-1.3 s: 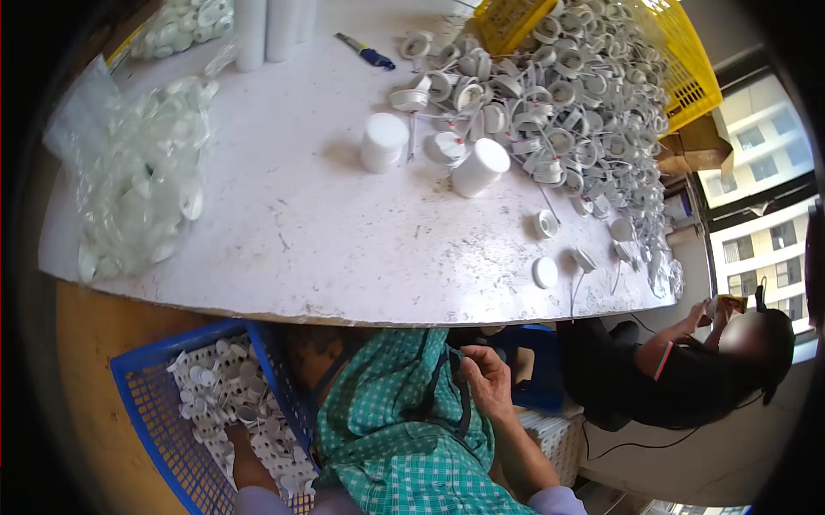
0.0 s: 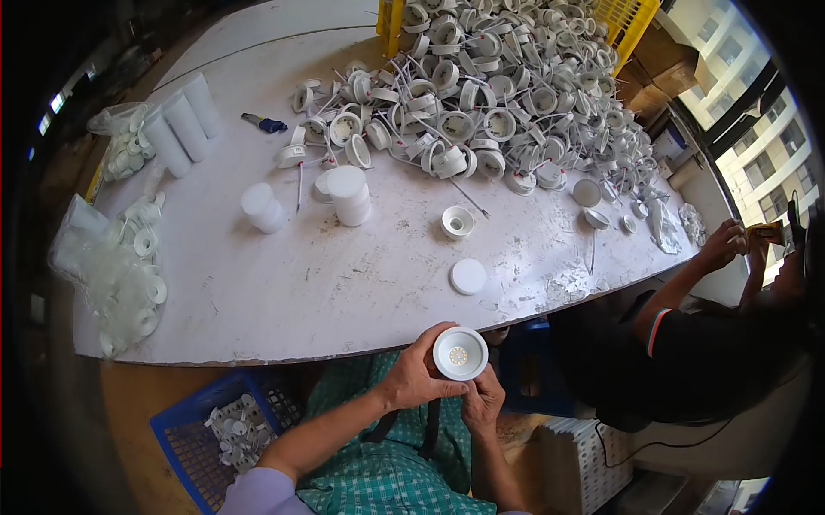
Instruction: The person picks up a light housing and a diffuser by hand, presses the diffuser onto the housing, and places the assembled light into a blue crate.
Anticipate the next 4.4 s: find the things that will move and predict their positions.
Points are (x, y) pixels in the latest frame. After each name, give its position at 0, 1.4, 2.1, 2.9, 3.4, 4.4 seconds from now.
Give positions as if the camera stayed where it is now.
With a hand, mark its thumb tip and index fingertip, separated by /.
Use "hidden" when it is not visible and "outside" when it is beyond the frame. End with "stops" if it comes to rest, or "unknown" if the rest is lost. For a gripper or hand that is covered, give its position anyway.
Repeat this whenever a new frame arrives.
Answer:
white round light housing with wire: (460, 353) (400, 376) (374, 368) (376, 371) (377, 370) (396, 380)
flat white diffuser disc: (468, 276) (468, 276) (473, 273) (473, 274) (488, 283) (405, 374)
left hand: (464, 387)/(452, 326) (412, 408)/(417, 352) (395, 400)/(407, 350) (396, 401)/(404, 352) (405, 401)/(406, 350) (412, 390)/(409, 350)
right hand: (462, 374)/(461, 369) (469, 297)/(492, 271) (465, 289)/(487, 260) (464, 290)/(488, 259) (478, 300)/(489, 275) (406, 407)/(412, 359)

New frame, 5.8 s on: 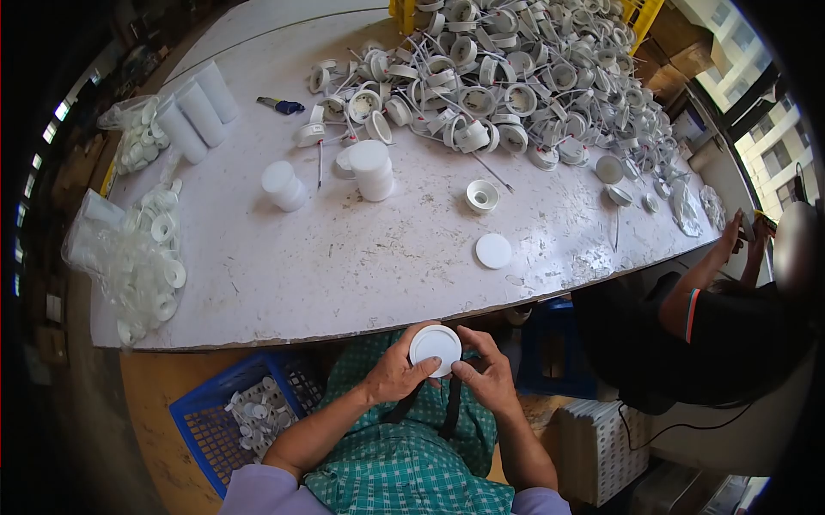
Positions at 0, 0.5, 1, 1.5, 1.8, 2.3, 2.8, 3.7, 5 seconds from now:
left hand: (439, 360)/(439, 326) (442, 359)/(441, 326) (442, 358)/(441, 327) (439, 358)/(439, 330) (437, 358)/(437, 329) (436, 358)/(436, 328) (434, 358)/(435, 330) (436, 361)/(438, 334) (404, 316)/(445, 342)
right hand: (451, 366)/(460, 331) (451, 360)/(451, 343) (452, 358)/(452, 345) (448, 359)/(449, 352) (445, 357)/(449, 349) (447, 357)/(448, 351) (447, 354)/(444, 353) (445, 355)/(447, 358) (453, 356)/(443, 360)

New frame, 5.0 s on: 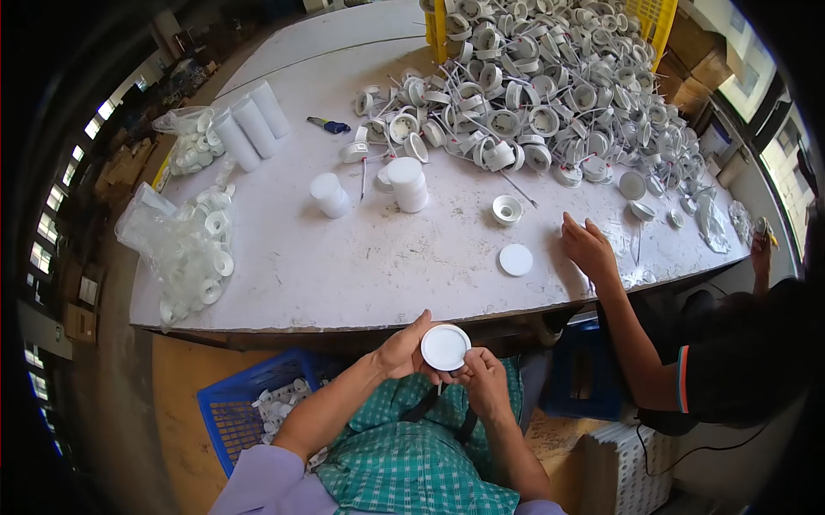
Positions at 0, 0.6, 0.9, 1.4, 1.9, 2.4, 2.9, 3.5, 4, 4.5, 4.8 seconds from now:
white round light housing with wire: (445, 348) (319, 384) (279, 407) hidden hidden hidden hidden hidden hidden hidden hidden
flat white diffuser disc: (445, 348) (319, 384) (279, 407) hidden hidden hidden hidden hidden hidden hidden hidden
white round light housing with wire: hidden (586, 233) (585, 238) (583, 245) (570, 258) (520, 307) (466, 321) (458, 311) (445, 317) stops
flat white diffuser disc: (516, 259) (516, 259) (516, 259) (516, 259) (516, 259) (516, 259) (516, 259) (516, 259) (516, 259) (520, 259) (534, 270)
left hand: (426, 308)/(463, 337) (321, 382)/(328, 363) (277, 404)/(275, 397) (318, 439)/(313, 437) (303, 433)/(306, 433) (403, 375)/(405, 343) (467, 350)/(472, 312) (465, 338)/(471, 306) (454, 343)/(459, 308) (451, 351)/(457, 311) (453, 351)/(457, 306)
right hand: (470, 352)/(462, 356) (574, 292)/(586, 286) (583, 253)/(593, 252) (589, 263)/(598, 259) (591, 277)/(590, 272) (515, 322)/(513, 318) (468, 346)/(466, 342) (520, 314)/(524, 308) (506, 275)/(530, 250) (512, 272)/(536, 246) (520, 281)/(541, 258)

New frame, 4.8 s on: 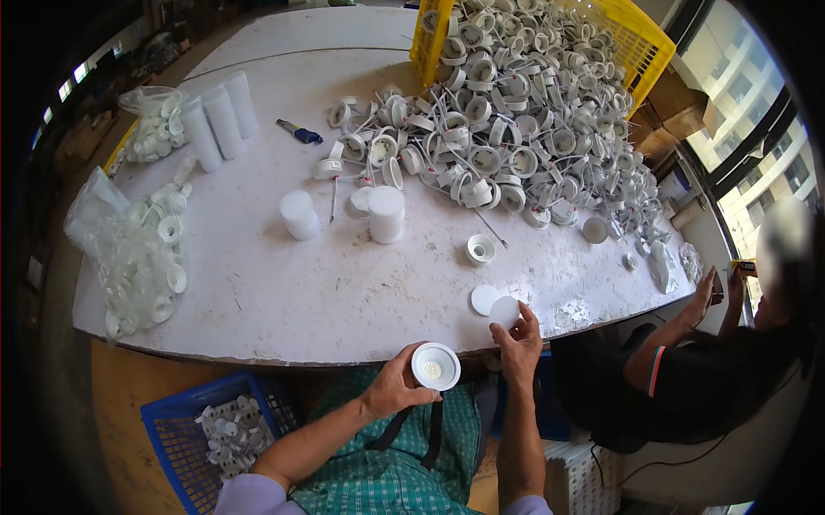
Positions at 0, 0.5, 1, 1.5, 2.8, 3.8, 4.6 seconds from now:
white round light housing with wire: (436, 367) (437, 370) (435, 376) (420, 368) (428, 380) stops
flat white diffuser disc: (505, 312) (486, 359) (451, 377) (455, 377) (427, 381) stops
right hand: (496, 324)/(515, 302) (498, 363)/(496, 361) (464, 377)/(461, 376) (470, 378)/(465, 380) (448, 385)/(447, 380) unknown

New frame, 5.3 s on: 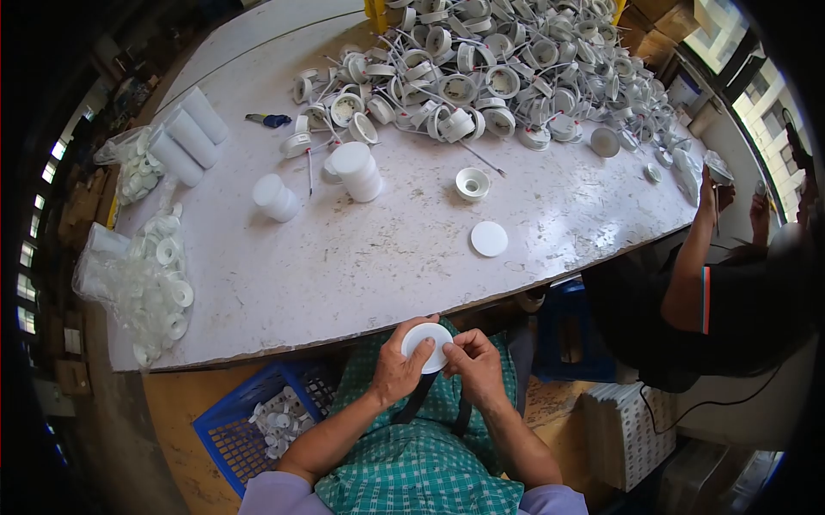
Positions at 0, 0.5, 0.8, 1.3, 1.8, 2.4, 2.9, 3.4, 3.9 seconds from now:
white round light housing with wire: (427, 348) (429, 349) (429, 350) (436, 344) (439, 346) (407, 363) (388, 371) (388, 370) (383, 381)
flat white diffuser disc: (427, 348) (429, 349) (429, 350) (436, 344) (439, 346) (407, 363) (388, 371) (388, 370) (383, 381)
left hand: (432, 340)/(431, 320) (433, 341)/(433, 321) (434, 342)/(435, 323) (436, 346)/(442, 320) (433, 353)/(437, 320) (400, 393)/(412, 336) (381, 401)/(390, 345) (379, 386)/(389, 346) (379, 391)/(383, 360)
right hand: (445, 346)/(452, 346) (445, 342)/(454, 347) (445, 345)/(454, 349) (453, 341)/(463, 348) (456, 343)/(466, 350) (453, 351)/(454, 353) (398, 386)/(409, 359) (395, 380)/(406, 358) (396, 361)/(404, 355)

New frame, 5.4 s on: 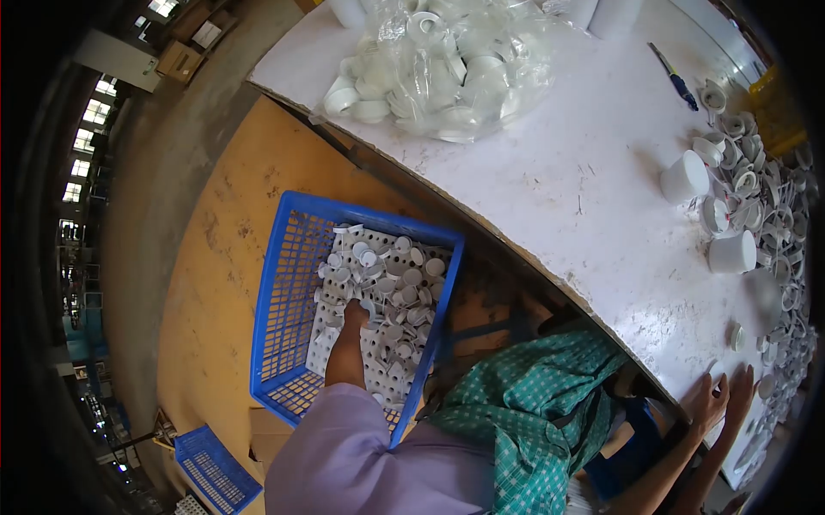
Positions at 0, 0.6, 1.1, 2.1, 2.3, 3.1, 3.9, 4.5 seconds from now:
white round light housing with wire: hidden (748, 376) (748, 376) (748, 376) (748, 376) (733, 432) (715, 421) (768, 383)
flat white diffuser disc: (717, 373) (715, 379) (721, 392) (698, 436) (699, 442) (683, 476) (692, 468) (753, 424)
left hand: (365, 313)/(358, 304) (463, 335)/(468, 327) (689, 415)/(695, 397) (708, 436)/(702, 428) (727, 430)/(721, 421) (728, 440)/(721, 436) (708, 434)/(700, 426) (765, 395)/(757, 390)
right hand: (711, 378)/(724, 378) (704, 384)/(727, 380) (713, 393)/(729, 395) (701, 440)/(696, 438) (698, 452)/(697, 448) (684, 483)/(687, 478) (703, 471)/(713, 451) (751, 425)/(770, 408)

